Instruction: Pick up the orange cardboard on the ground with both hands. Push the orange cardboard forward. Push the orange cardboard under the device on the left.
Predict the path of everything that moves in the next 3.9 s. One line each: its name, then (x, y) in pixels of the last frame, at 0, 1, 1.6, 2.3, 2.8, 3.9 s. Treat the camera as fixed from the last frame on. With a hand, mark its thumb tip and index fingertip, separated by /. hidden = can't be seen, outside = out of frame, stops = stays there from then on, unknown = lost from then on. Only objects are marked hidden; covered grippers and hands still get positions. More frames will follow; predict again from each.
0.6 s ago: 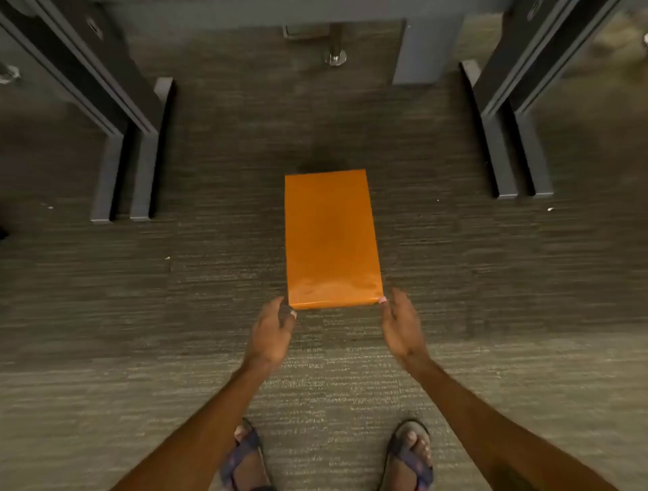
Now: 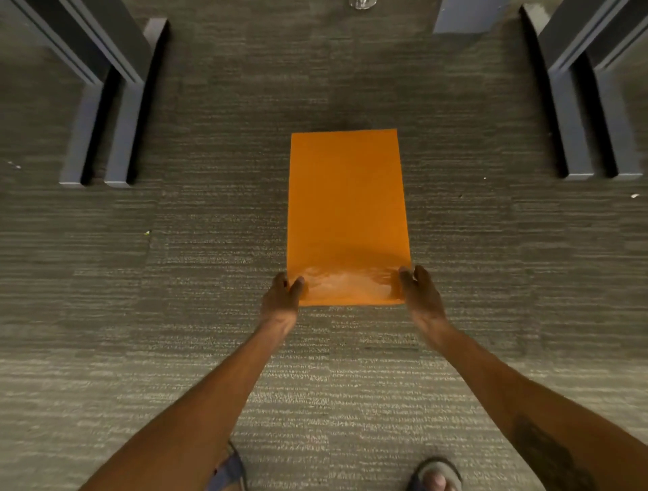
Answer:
orange cardboard box: (348, 216) (293, 189) (237, 158) (226, 145) (221, 145) (228, 144)
left hand: (300, 275)/(289, 276) (242, 260)/(238, 255) (192, 217)/(196, 217) (184, 199)/(185, 203) (186, 199)/(169, 186) (187, 192)/(180, 187)
right hand: (403, 265)/(405, 272) (346, 244)/(345, 234) (283, 201)/(286, 196) (266, 189)/(272, 189) (269, 204)/(289, 183) (272, 185)/(276, 195)

